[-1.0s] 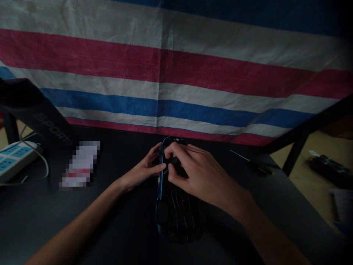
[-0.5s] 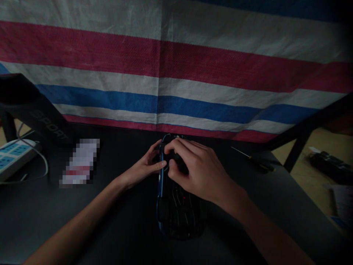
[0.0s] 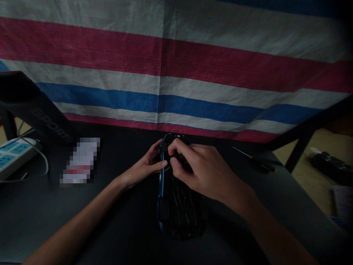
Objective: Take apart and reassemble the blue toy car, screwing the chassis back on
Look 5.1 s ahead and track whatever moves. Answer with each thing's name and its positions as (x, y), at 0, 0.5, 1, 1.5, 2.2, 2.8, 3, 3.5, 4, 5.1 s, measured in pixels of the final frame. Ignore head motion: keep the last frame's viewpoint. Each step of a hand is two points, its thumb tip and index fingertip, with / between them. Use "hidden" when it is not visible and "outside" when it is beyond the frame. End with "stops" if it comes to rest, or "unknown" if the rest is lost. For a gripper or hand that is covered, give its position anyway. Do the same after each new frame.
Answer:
black-handled screwdriver: (176, 158) (178, 156) (179, 163) (176, 164) (176, 169) (176, 168) (178, 171) (171, 166) (180, 148) (203, 181)
left hand: (168, 163)/(165, 140) (167, 163)/(165, 140) (167, 163)/(164, 140) (167, 163)/(164, 140) (166, 164)/(164, 140) (167, 163)/(164, 140) (169, 165)/(165, 140) (167, 165)/(165, 140) (167, 164)/(164, 141) (152, 151)/(153, 149)
right hand: (171, 162)/(169, 156) (173, 161)/(170, 155) (174, 166)/(171, 162) (172, 164)/(168, 164) (167, 169)/(162, 165) (168, 166)/(165, 163) (170, 169)/(164, 163) (168, 168)/(160, 161) (174, 143)/(177, 141) (201, 154)/(195, 154)

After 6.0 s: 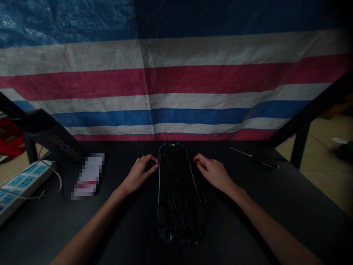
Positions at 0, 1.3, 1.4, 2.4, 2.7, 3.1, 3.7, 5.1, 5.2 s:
black-handled screwdriver: (200, 185) (200, 185) (200, 185) (200, 185) (200, 185) (200, 185) (198, 176) (208, 168) (210, 169)
left hand: (158, 166)/(158, 165) (158, 166)/(158, 165) (158, 165)/(158, 164) (157, 165)/(158, 164) (158, 165)/(158, 165) (157, 164)/(158, 164) (163, 166)/(161, 149) stops
right hand: (198, 163)/(194, 163) (198, 165)/(194, 164) (198, 165)/(194, 163) (198, 165)/(194, 164) (199, 165)/(194, 163) (198, 165)/(194, 164) (194, 175)/(192, 170) (206, 167)/(204, 158) (206, 166)/(204, 159)

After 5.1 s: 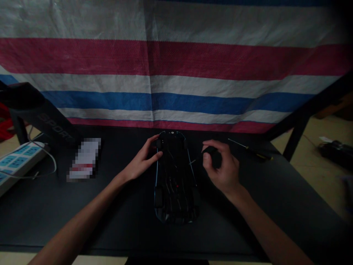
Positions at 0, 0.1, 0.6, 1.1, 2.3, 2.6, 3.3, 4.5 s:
black-handled screwdriver: (208, 153) (210, 154) (212, 156) stops

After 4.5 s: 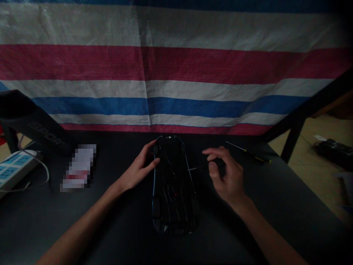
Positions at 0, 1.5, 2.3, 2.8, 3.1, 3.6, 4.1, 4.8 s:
black-handled screwdriver: (212, 163) (210, 165) (213, 164) (212, 165) (212, 163) (209, 161) (207, 158) (198, 156)
left hand: (159, 159)/(158, 142) (160, 160)/(159, 142) (159, 158)/(158, 142) (159, 157)/(157, 142) (159, 158)/(157, 142) (158, 158)/(156, 142) (157, 158)/(155, 141) (190, 183)/(188, 169)
right hand: (209, 162)/(204, 157) (208, 163)/(204, 158) (209, 162)/(205, 159) (207, 163)/(203, 160) (206, 160)/(206, 161) (205, 158)/(206, 159) (205, 158)/(200, 153) (192, 156)/(189, 157)

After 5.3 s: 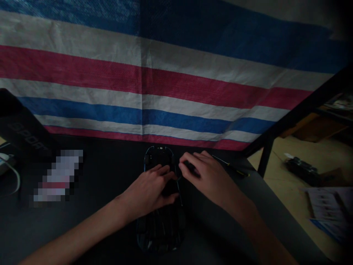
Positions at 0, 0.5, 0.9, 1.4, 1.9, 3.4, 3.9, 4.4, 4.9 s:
black-handled screwdriver: (189, 169) (190, 170) (191, 167) (193, 171) (193, 171) (195, 170) (194, 170) (194, 170) (198, 171)
right hand: (185, 167)/(181, 168) (186, 169)/(181, 168) (187, 167)/(183, 166) (188, 168)/(182, 165) (187, 169)/(182, 166) (188, 166)/(187, 166) (189, 168)/(186, 165) (190, 168)/(185, 164) (193, 167)/(186, 162)

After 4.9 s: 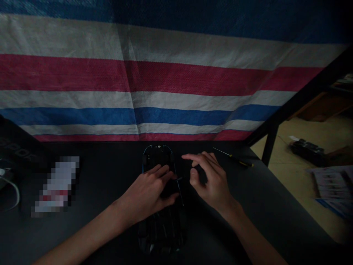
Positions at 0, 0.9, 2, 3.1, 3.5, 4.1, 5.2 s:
black-handled screwdriver: (196, 172) (194, 171) (194, 174) (194, 168) (192, 160) hidden (196, 168)
right hand: (191, 167)/(183, 163) (191, 171)/(184, 164) (189, 173)/(184, 169) (190, 172)/(194, 171) (197, 151)/(195, 150) unknown

